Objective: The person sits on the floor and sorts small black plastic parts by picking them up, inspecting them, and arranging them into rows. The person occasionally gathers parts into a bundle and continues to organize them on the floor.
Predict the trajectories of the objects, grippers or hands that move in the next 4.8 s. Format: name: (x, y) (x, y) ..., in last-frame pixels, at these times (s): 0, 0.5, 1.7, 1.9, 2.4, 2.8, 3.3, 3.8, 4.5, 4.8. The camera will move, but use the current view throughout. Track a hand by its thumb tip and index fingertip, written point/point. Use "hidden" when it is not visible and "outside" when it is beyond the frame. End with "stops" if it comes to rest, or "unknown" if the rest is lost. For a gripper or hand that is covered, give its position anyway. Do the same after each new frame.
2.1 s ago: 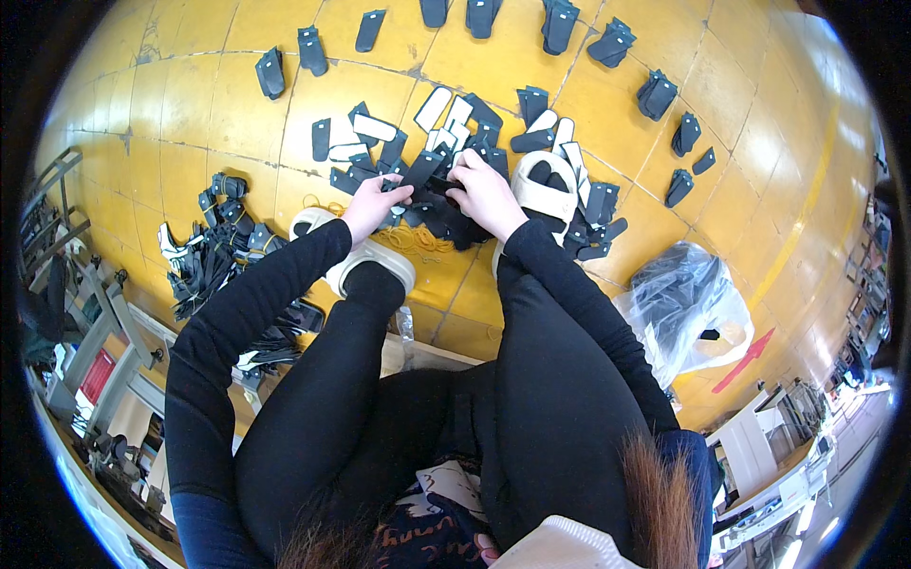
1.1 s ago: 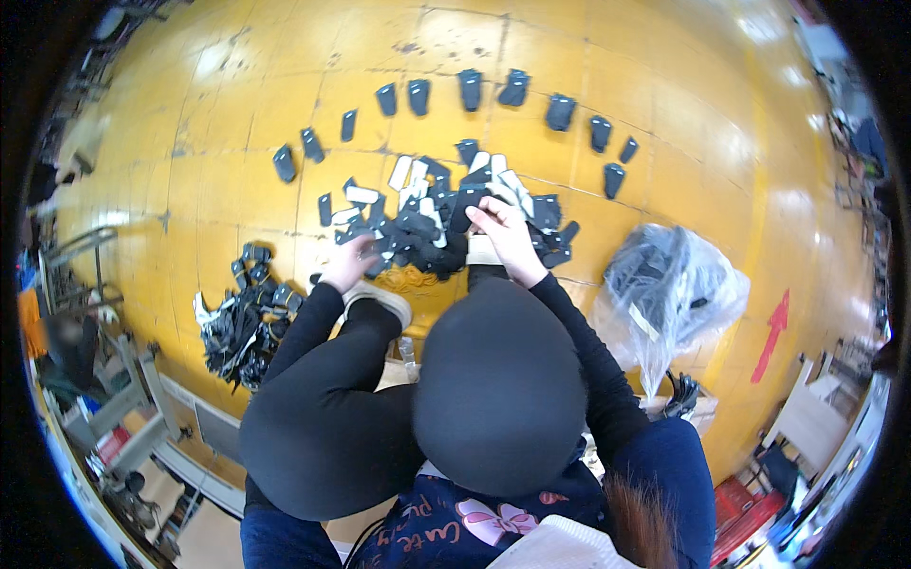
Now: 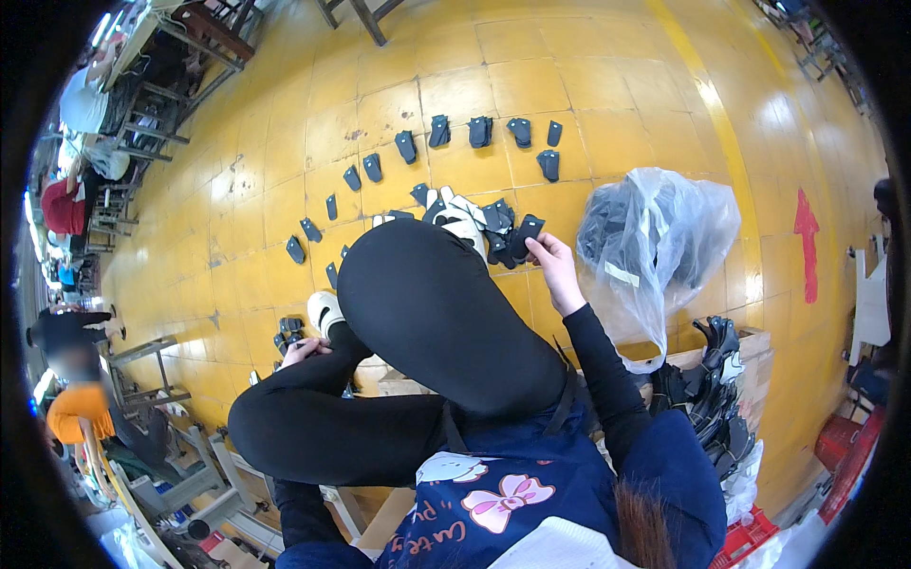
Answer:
flat black plastic part: (527, 236) (555, 251) (545, 242) (534, 240) (512, 221) (447, 222) (423, 273) (417, 239) (410, 225) (390, 235)
left hand: (314, 337)/(326, 341) (308, 351)/(319, 355) (298, 356)/(305, 366) (306, 347)/(313, 356) (327, 348)/(333, 358) (349, 316)/(351, 323) (365, 293)/(367, 298) (379, 313)/(380, 317) (388, 313)/(389, 315) (380, 248)/(383, 247)
right hand: (532, 240)/(530, 249) (558, 257)/(554, 253) (553, 255)/(555, 240) (544, 253)/(544, 241) (520, 232)/(520, 222) (460, 222)/(458, 215) (435, 267)/(429, 262) (425, 241)/(414, 234) (417, 222)/(412, 216) (395, 228)/(389, 217)

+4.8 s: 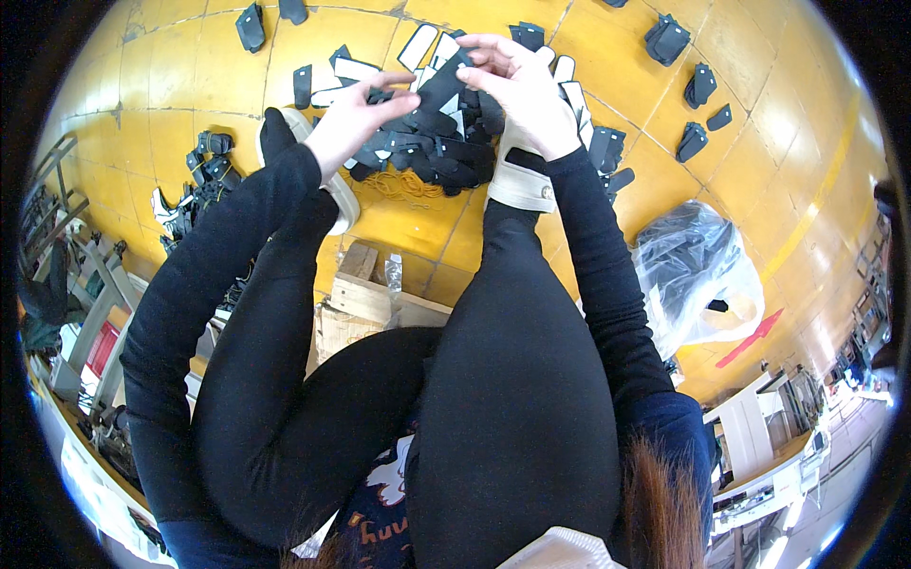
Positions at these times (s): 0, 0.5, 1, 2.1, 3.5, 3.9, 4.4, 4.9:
flat black plastic part: (444, 81) (424, 25) hidden hidden hidden hidden hidden hidden
wide black plastic part: hidden hidden hidden (446, 122) (434, 117) (436, 149) hidden hidden
left hand: (418, 100)/(417, 88) (401, 73)/(407, 66) (389, 114)/(397, 112) (414, 103)/(382, 119) (409, 133)/(406, 132) (403, 149)/(402, 145) (399, 147)/(401, 145) (394, 148)/(397, 146)
right hand: (463, 77)/(459, 49) (434, 53)/(429, 24) outside (475, 128)/(465, 106) (448, 99)/(442, 87) (444, 132)/(437, 118) (427, 79)/(406, 61) (419, 80)/(402, 71)

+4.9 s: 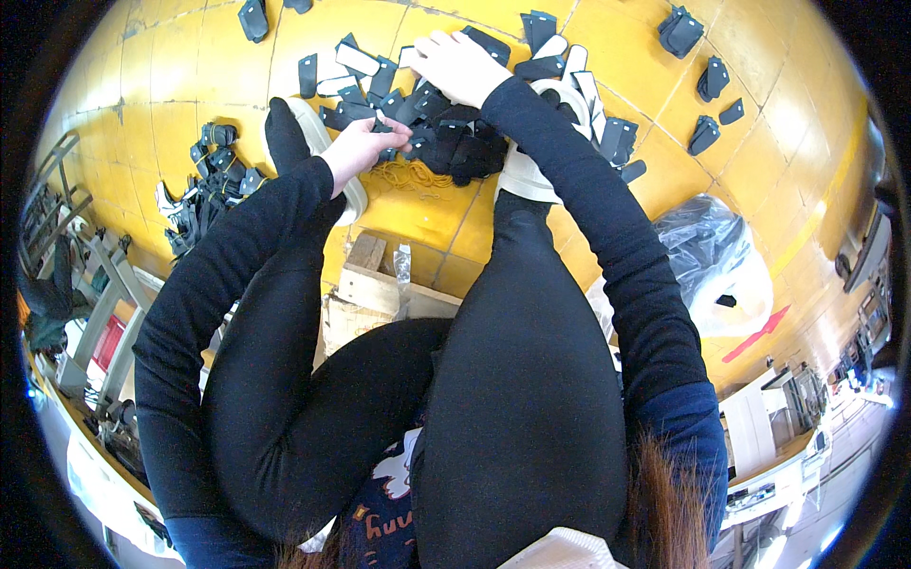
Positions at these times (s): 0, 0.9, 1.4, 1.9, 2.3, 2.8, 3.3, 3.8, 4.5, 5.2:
black part with white backing: hidden (463, 64) (463, 77) (453, 83) (452, 92) (454, 95) (431, 52) (425, 65) (719, 80) (719, 83)
flat black plastic part: hidden (428, 74) (408, 107) (426, 89) (441, 74) (431, 77) (404, 50) (407, 69) (397, 137) (396, 130)
left hand: (403, 137)/(406, 135) (402, 107)/(411, 95) (413, 89)/(423, 91) (434, 71)/(422, 107) (429, 97)/(438, 88) (430, 96)/(432, 90) (404, 74)/(404, 75) (420, 88)/(424, 103) (411, 136)/(415, 137) (411, 131)/(413, 133)
right hand: (429, 69)/(411, 59) (476, 61)/(476, 47) (482, 90)/(483, 55) (469, 95)/(460, 67) (475, 95)/(468, 84) (458, 102)/(454, 73) (407, 144)/(417, 63) (415, 140)/(418, 73) (717, 92)/(728, 82) (718, 89)/(726, 85)

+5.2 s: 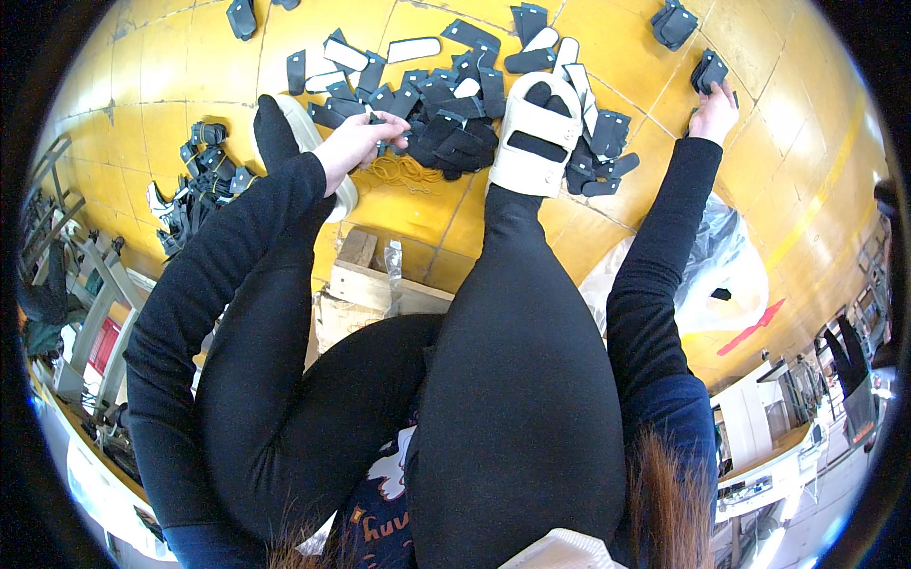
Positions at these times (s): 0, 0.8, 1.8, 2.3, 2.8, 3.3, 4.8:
black part with white backing: (713, 75) (722, 51) (375, 71) (385, 66) (222, 47) (383, 54) (702, 132)
flat black plastic part: (384, 125) (382, 127) (367, 111) (355, 95) (203, 73) hidden (382, 141)
left hand: (400, 126)/(402, 128) (396, 128)/(399, 130) (394, 111)/(404, 104) (378, 94)/(391, 83) (219, 61)/(228, 56) (362, 85)/(375, 79) (399, 154)/(404, 145)
right hand: (712, 82)/(721, 78) (728, 66)/(726, 54) (405, 86)/(390, 73) (420, 103)/(410, 79) (498, 115)/(490, 104) (498, 113)/(490, 103) (705, 138)/(715, 140)

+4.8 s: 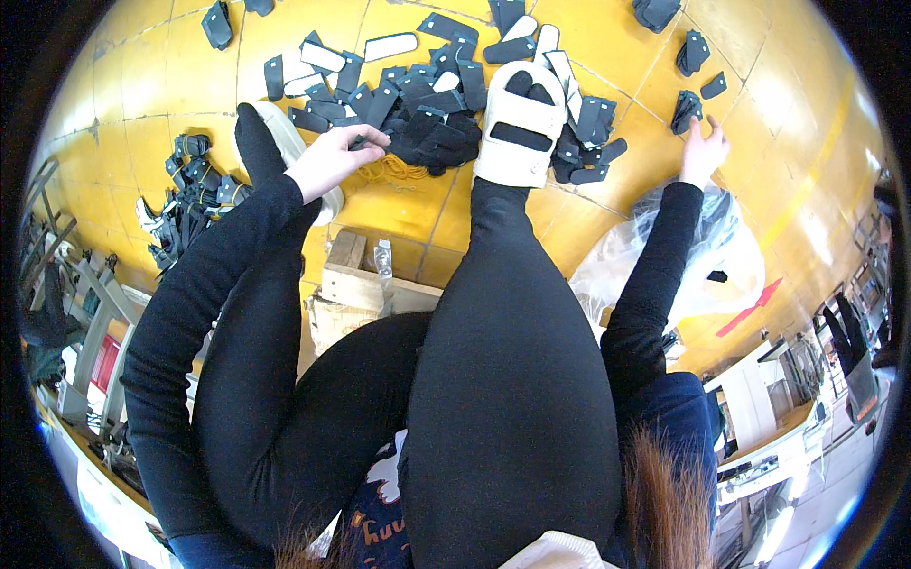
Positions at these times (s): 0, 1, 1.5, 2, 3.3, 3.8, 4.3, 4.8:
flat black plastic part: (362, 142) (363, 146) (380, 137) (391, 149) hidden hidden hidden hidden
flat black plastic part: hidden (600, 128) (601, 123) (403, 117) (619, 80) (576, 4) (584, 12) (592, 11)
left hand: (380, 154)/(384, 145) (400, 147)/(411, 139) (378, 142)/(425, 108) (410, 151)/(429, 123) (294, 167)/(269, 199) (300, 149)/(276, 184) stops
right hand: (691, 117)/(702, 119) (588, 132)/(587, 128) (600, 126)/(621, 112) (427, 132)/(417, 113) (613, 93)/(627, 76) (587, 20)/(588, 2) (593, 26)/(593, 12) (601, 25)/(599, 19)

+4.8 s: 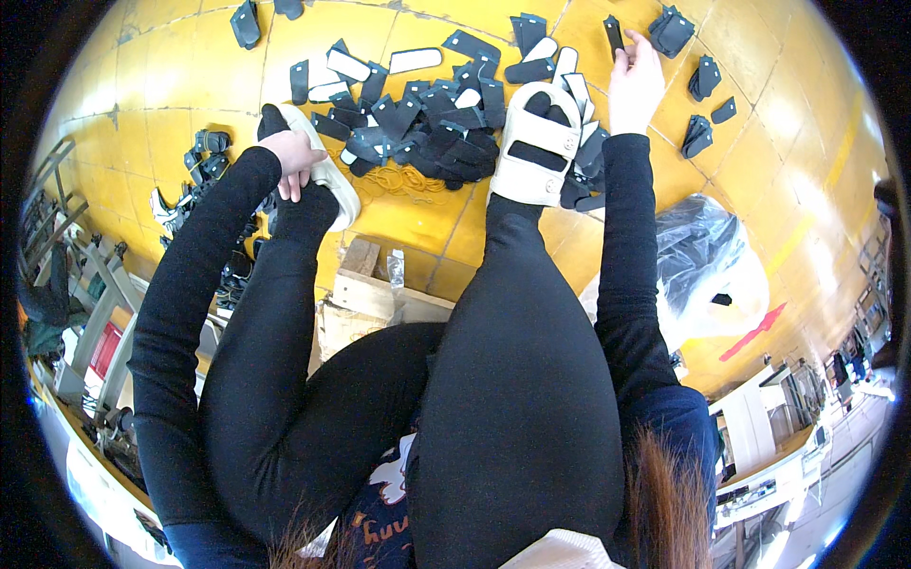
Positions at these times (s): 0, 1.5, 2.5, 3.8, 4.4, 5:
bundle of black and white parts: hidden (608, 152) (598, 153) (562, 101) (525, 76) (467, 24)
flat black plastic part: hidden hidden hidden (569, 66) (584, 89) outside
left hand: (324, 151)/(297, 181) (308, 150)/(266, 161) (306, 150)/(270, 159) (545, 120)/(548, 125) (520, 90)/(512, 52) (430, 20)/(473, 13)
right hand: (623, 51)/(621, 45) (636, 66)/(630, 53) (593, 154)/(599, 149) (563, 92)/(561, 76) (585, 88)/(588, 72) outside

